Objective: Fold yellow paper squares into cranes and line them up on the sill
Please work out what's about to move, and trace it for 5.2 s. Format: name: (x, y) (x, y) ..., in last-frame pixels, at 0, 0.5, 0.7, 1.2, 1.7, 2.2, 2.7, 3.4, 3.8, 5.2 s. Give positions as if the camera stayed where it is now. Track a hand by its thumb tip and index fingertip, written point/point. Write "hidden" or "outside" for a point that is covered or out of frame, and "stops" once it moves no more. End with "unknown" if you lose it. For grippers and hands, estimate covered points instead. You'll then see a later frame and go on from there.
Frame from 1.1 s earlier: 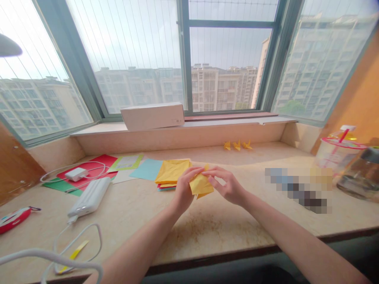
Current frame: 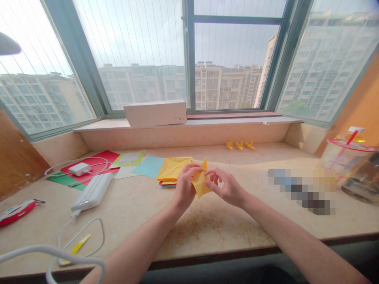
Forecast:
partly folded yellow paper crane: (201, 181) (202, 186) (203, 186) (207, 173) (206, 175) (209, 173) (213, 171) (208, 170) (209, 170) (209, 173)
left hand: (205, 178)/(206, 173) (204, 178)/(206, 173) (204, 178)/(206, 173) (201, 175)/(202, 160) (206, 173)/(200, 162) (206, 176)/(209, 168) (211, 182)/(211, 165) (204, 170)/(205, 165) (209, 175)/(208, 168) (208, 176)/(207, 172)
right hand: (207, 183)/(205, 177) (206, 185)/(201, 173) (207, 183)/(201, 171) (214, 173)/(208, 167) (211, 180)/(205, 170) (214, 172)/(210, 170) (223, 169)/(213, 166) (213, 186)/(207, 174) (215, 174)/(212, 176) (215, 174)/(209, 172)

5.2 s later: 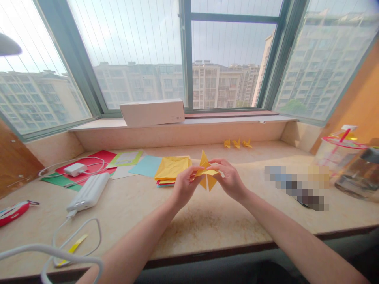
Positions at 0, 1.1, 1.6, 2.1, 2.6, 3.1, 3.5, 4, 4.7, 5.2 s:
partly folded yellow paper crane: (206, 172) (202, 177) (209, 174) (207, 177) (204, 174) (205, 180) (207, 181) (209, 180) (206, 175) (206, 183)
left hand: (205, 175)/(204, 171) (200, 173)/(202, 176) (202, 171)/(209, 162) (206, 173)/(210, 164) (211, 176)/(210, 169) (216, 185)/(214, 179) (218, 187)/(216, 180) (209, 173)/(213, 179) (205, 171)/(206, 173) (205, 172)/(204, 173)
right hand: (212, 172)/(206, 171) (208, 173)/(205, 170) (209, 172)/(212, 160) (209, 170)/(210, 161) (209, 171)/(210, 160) (210, 179)/(204, 177) (210, 181)/(204, 178) (214, 174)/(208, 169) (216, 163)/(209, 168) (211, 168)/(206, 172)

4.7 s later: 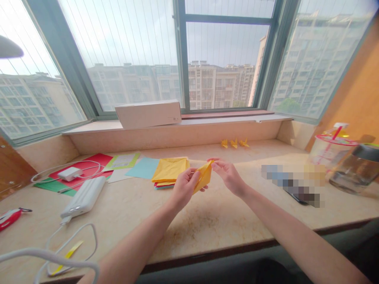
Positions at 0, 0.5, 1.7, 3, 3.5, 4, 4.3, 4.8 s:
partly folded yellow paper crane: (204, 176) (204, 184) (203, 186) (200, 188) (202, 187) (201, 178) (202, 181) (202, 174)
left hand: (203, 172)/(203, 174) (202, 172)/(202, 174) (206, 175)/(206, 186) (207, 177)/(206, 182) (207, 175)/(207, 184) (201, 172)/(203, 175) (203, 173)/(204, 177) (210, 180)/(204, 171)
right hand: (213, 163)/(206, 169) (208, 169)/(204, 173) (206, 171)/(203, 172) (204, 173)/(200, 175) (208, 168)/(206, 173) (207, 170)/(203, 176) (204, 175)/(203, 176) (206, 169)/(205, 174)

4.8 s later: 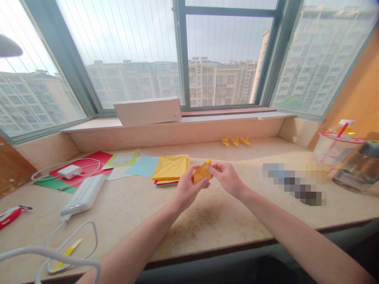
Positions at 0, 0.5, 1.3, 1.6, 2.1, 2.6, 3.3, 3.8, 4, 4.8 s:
left hand: (211, 178)/(204, 169) (209, 175)/(204, 166) (207, 174)/(204, 165) (207, 175)/(204, 165) (208, 176)/(205, 166) (209, 177)/(206, 167) (209, 178)/(205, 166) (203, 170)/(206, 176) (202, 169)/(207, 175) (201, 170)/(200, 165)
right hand: (207, 167)/(205, 172) (209, 164)/(208, 170) (211, 163)/(209, 165) (213, 161)/(210, 162) (215, 159)/(210, 160) (215, 161)/(213, 162) (214, 161)/(212, 158) (205, 174)/(204, 160) (206, 170)/(208, 159) (208, 169)/(209, 167)

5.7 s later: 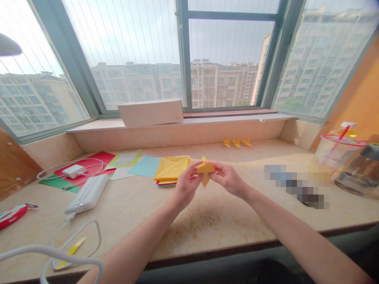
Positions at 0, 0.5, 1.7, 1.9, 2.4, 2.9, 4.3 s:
left hand: (205, 174)/(204, 164) (198, 167)/(199, 172) (204, 171)/(199, 161) (202, 170)/(199, 160) (203, 171)/(199, 159) (206, 175)/(201, 159) (204, 175)/(203, 166)
right hand: (208, 175)/(203, 163) (211, 172)/(204, 166) (209, 171)/(209, 160) (209, 171)/(209, 160) (209, 174)/(204, 168) (213, 166)/(212, 158) (209, 174)/(203, 167)

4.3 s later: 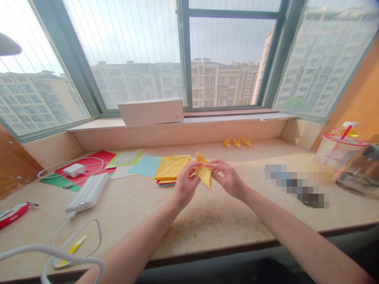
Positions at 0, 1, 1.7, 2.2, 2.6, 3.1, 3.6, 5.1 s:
left hand: (205, 174)/(204, 165) (208, 174)/(206, 168) (203, 170)/(206, 170) (201, 169)/(204, 168) (200, 168)/(203, 166) (201, 169)/(205, 167) (203, 171)/(206, 168) (205, 172)/(210, 170)
right hand: (210, 173)/(204, 167) (210, 170)/(210, 170) (208, 175)/(201, 171) (210, 174)/(206, 174) (207, 181)/(201, 177) (208, 174)/(206, 175) stops

